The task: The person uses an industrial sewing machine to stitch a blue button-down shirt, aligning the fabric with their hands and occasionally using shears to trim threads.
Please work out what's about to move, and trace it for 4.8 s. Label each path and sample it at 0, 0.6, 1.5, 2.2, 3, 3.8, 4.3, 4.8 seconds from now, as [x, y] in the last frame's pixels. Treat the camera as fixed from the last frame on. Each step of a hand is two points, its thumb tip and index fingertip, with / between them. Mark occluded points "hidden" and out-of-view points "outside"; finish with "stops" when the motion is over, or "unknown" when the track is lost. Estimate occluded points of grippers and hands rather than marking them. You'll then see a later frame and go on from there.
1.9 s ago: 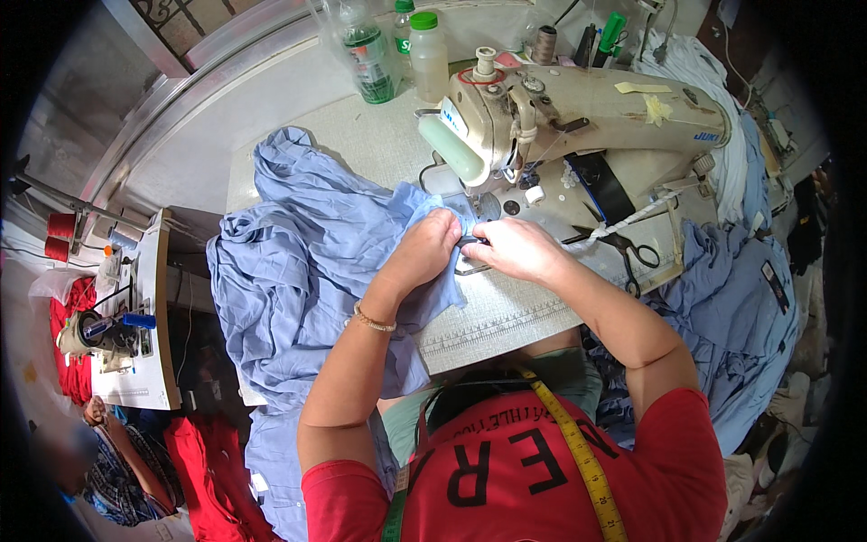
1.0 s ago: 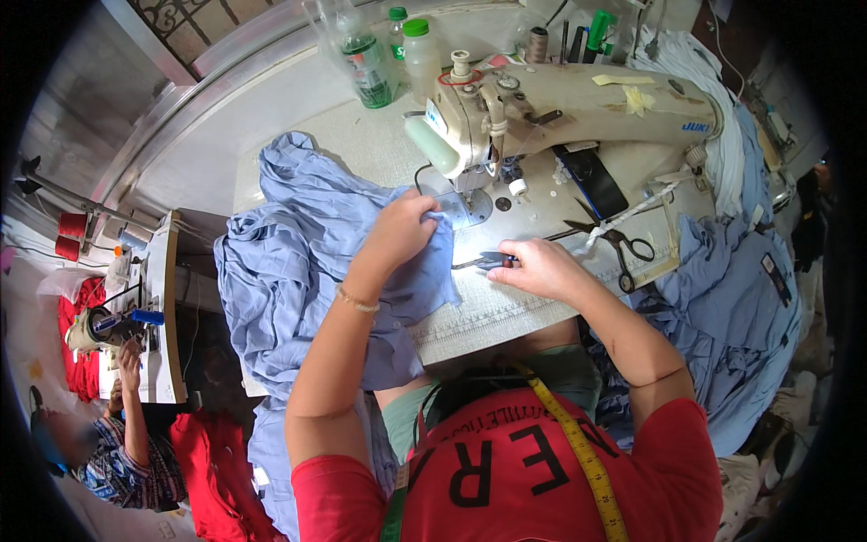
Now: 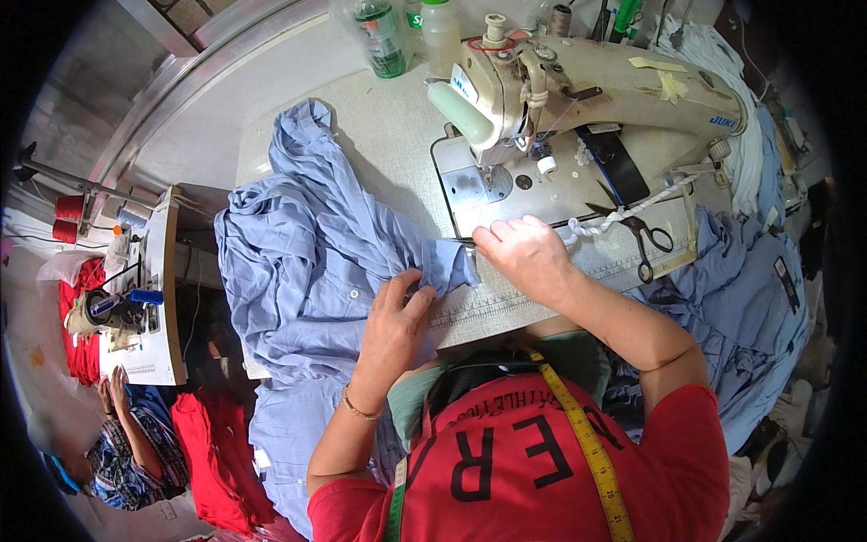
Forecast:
small black thread snips: [469, 241] [470, 278] [481, 304] [480, 297] [515, 258] [499, 251] [503, 233] [469, 239]
left hand: [425, 305]/[429, 293] [431, 314]/[422, 303] [443, 314]/[447, 320] [467, 333]/[461, 336] [449, 392]/[442, 389] [448, 246]/[441, 232] [451, 285]/[444, 268] [450, 288]/[446, 271]
right hand: [495, 252]/[487, 241] [471, 285]/[465, 260] [491, 305]/[488, 289] [478, 312]/[493, 299] [497, 278]/[500, 242] [485, 272]/[473, 233] [485, 250]/[479, 240] [465, 247]/[455, 213]

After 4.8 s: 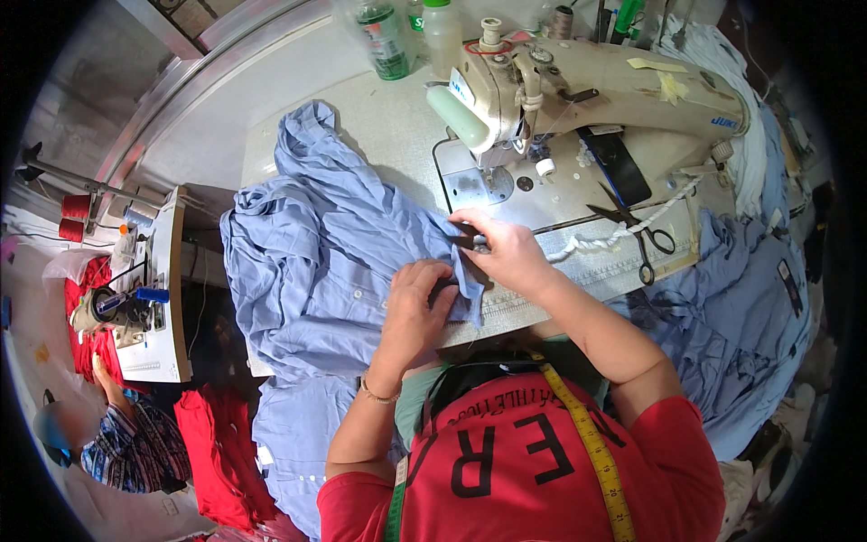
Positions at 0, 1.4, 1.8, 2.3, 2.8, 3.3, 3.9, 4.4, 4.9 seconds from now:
small black thread snips: [471, 243] [478, 278] [479, 278] [475, 268] [514, 261] [493, 256] [517, 252] [506, 247] [502, 243]
left hand: [452, 291]/[448, 273] [431, 268]/[442, 275] [432, 269]/[442, 277] [440, 271]/[449, 277] [480, 281]/[477, 275] [472, 273]/[474, 269] [461, 260]/[473, 262] [490, 277]/[488, 274] [494, 282]/[493, 280]
right hand: [467, 251]/[457, 216] [471, 289]/[486, 277] [472, 287]/[487, 275] [476, 280]/[487, 271] [502, 273]/[509, 252] [479, 275]/[484, 232] [506, 271]/[504, 235] [512, 262]/[515, 242] [509, 257]/[517, 243]

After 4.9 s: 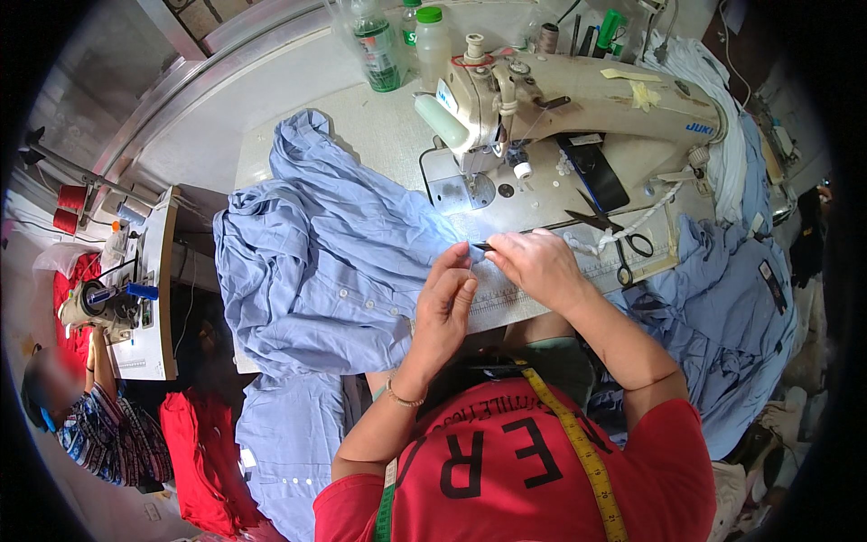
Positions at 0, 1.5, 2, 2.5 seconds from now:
small black thread snips: [484, 247] [465, 260] [464, 255] [466, 250]
left hand: [475, 283]/[475, 281] [436, 338]/[434, 331] [465, 330]/[452, 324] [478, 364]/[471, 360]
right hand: [490, 259]/[498, 246] [460, 274]/[457, 246] [460, 271]/[457, 240] [463, 266]/[459, 236]

